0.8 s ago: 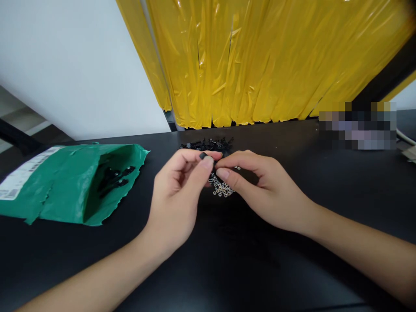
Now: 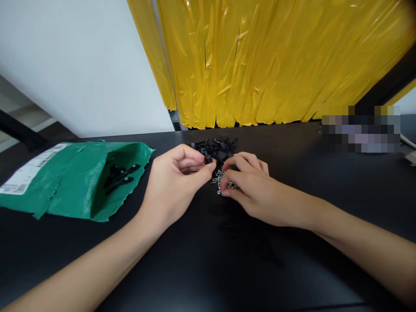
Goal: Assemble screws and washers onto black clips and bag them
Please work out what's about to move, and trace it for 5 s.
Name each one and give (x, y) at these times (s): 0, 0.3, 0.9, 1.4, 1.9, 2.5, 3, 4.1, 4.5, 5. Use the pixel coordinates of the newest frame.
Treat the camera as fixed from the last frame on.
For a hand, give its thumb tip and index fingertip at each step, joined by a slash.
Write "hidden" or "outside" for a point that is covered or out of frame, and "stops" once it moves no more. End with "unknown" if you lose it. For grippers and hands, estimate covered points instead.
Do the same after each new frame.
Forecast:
black plastic clip: (208, 160) (210, 162) (220, 169) (222, 175) (225, 176) (226, 172) (226, 172) (221, 169) (216, 167) (220, 167)
small silver washer: hidden hidden (227, 169) hidden hidden (229, 172) (228, 175) (232, 212) (232, 212) hidden
left hand: (219, 166)/(204, 167) (220, 166)/(205, 158) (230, 177)/(220, 169) (233, 189)/(220, 184) (234, 188)/(227, 183) (230, 179)/(231, 173) (225, 178)/(228, 173) (221, 174)/(223, 170) (219, 171)/(215, 172) (222, 173)/(219, 173)
right hand: (229, 188)/(225, 195) (232, 174)/(231, 177) (230, 168)/(227, 168) (225, 183)/(225, 178) (227, 183)/(220, 171) (231, 178)/(218, 167) (233, 179)/(220, 167) (229, 182)/(234, 176) (235, 214)/(232, 215) (235, 210)/(236, 216)

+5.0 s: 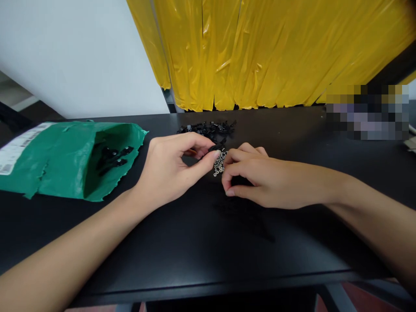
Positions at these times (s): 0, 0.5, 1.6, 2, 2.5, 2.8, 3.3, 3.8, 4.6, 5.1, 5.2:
black plastic clip: (215, 148) (215, 150) (220, 153) (223, 155) (226, 154) (225, 156) (224, 158) (224, 161) (226, 162) (225, 166) (225, 166)
left hand: (217, 154)/(214, 155) (218, 155)/(215, 155) (226, 165)/(221, 162) (229, 165)/(222, 165) (229, 161)/(223, 168) (229, 164)/(224, 168) (226, 166)/(222, 169) (227, 170)/(224, 172) (229, 171)/(225, 164) (227, 178)/(236, 157) (226, 177)/(235, 159)
right hand: (230, 191)/(230, 198) (231, 193)/(231, 201) (228, 161)/(229, 154) (230, 163)/(229, 156) (235, 169)/(232, 163) (233, 168)/(231, 161) (227, 166)/(220, 153) (227, 167)/(222, 159) (228, 168)/(220, 157) (232, 171)/(231, 139) (231, 171)/(230, 139)

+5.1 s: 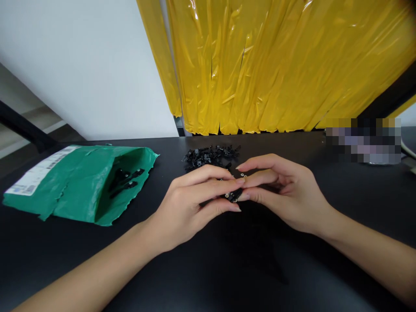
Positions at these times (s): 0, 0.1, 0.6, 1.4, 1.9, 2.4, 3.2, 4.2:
black plastic clip: (234, 195) (234, 195) (233, 190) (212, 179) (214, 175) (219, 174) (217, 173) (229, 204)
left hand: (236, 207)/(245, 186) (235, 206)/(244, 189) (230, 195)/(235, 188) (221, 184)/(222, 179) (220, 180)/(227, 173) (222, 177)/(233, 172) (215, 176)/(224, 168) (229, 203)/(231, 208)
right hand: (241, 199)/(240, 171) (240, 198)/(239, 170) (236, 195)/(235, 186) (248, 167)/(245, 171) (241, 179)/(231, 184) (239, 180)/(236, 185) (237, 183)/(234, 186) (241, 176)/(241, 181)

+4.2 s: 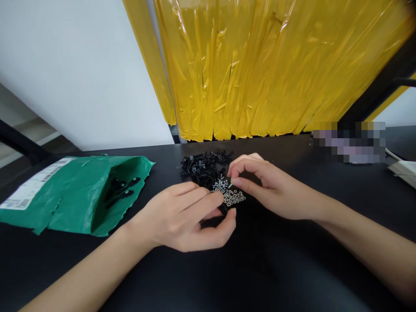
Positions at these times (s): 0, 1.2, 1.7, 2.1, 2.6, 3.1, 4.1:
black plastic clip: (222, 209) (227, 201) (219, 192) (221, 193) (226, 197) (222, 179) (214, 180)
left hand: (223, 207)/(224, 212) (219, 205)/(226, 197) (221, 199)/(225, 181) (221, 199)/(230, 192) (222, 199)/(227, 193) (218, 186)/(220, 185) (208, 184)/(215, 178)
right hand: (233, 181)/(233, 186) (229, 196)/(229, 199) (224, 193)/(228, 196) (225, 196)/(223, 193) (227, 203)/(230, 199) (219, 190)/(224, 181) (221, 183)/(217, 180)

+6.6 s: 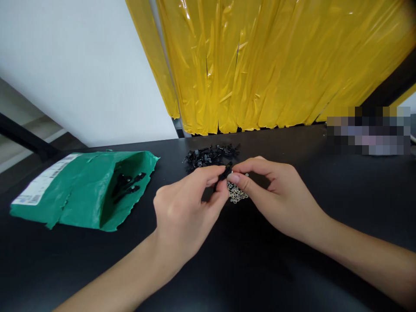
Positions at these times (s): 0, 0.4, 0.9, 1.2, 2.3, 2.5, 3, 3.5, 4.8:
black plastic clip: (224, 174) (226, 174) (226, 174) (226, 173) (226, 173) (226, 172) (228, 172) (229, 171) (234, 175)
left hand: (217, 179)/(223, 173) (216, 178)/(227, 174) (217, 179)/(227, 174) (219, 176)/(224, 173) (217, 178)/(223, 170) (217, 178)/(222, 171) (219, 179)/(224, 169) (221, 178)/(226, 169) (224, 178)/(234, 173)
right hand: (229, 176)/(225, 182) (231, 177)/(226, 178) (229, 179)/(228, 178) (229, 178)/(224, 176) (226, 184)/(231, 172) (226, 183)/(232, 173) (232, 175)/(233, 175) (234, 174)/(234, 174) (242, 170)/(235, 174)

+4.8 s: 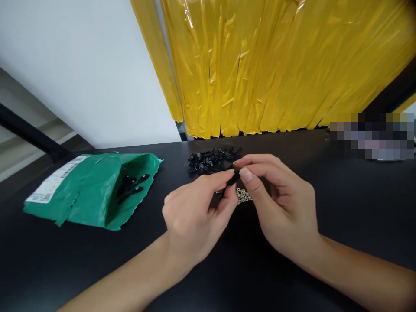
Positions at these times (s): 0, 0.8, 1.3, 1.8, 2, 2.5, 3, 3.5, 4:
black plastic clip: (233, 178) (228, 172) (235, 174) (237, 173) (233, 181) (231, 189) (230, 194) stops
left hand: (224, 181)/(233, 177) (229, 178)/(228, 168) (236, 173)/(243, 190) (219, 162)/(224, 171) (232, 170)/(236, 177) (233, 175)/(239, 178) (231, 181)/(231, 185) (231, 181)/(234, 177) (228, 176)/(235, 176)
right hand: (241, 174)/(234, 177) (243, 164)/(232, 160) (235, 179)/(230, 167) (240, 172)/(234, 162) (237, 180)/(231, 168) (232, 192)/(225, 172) (233, 195)/(229, 183) stops

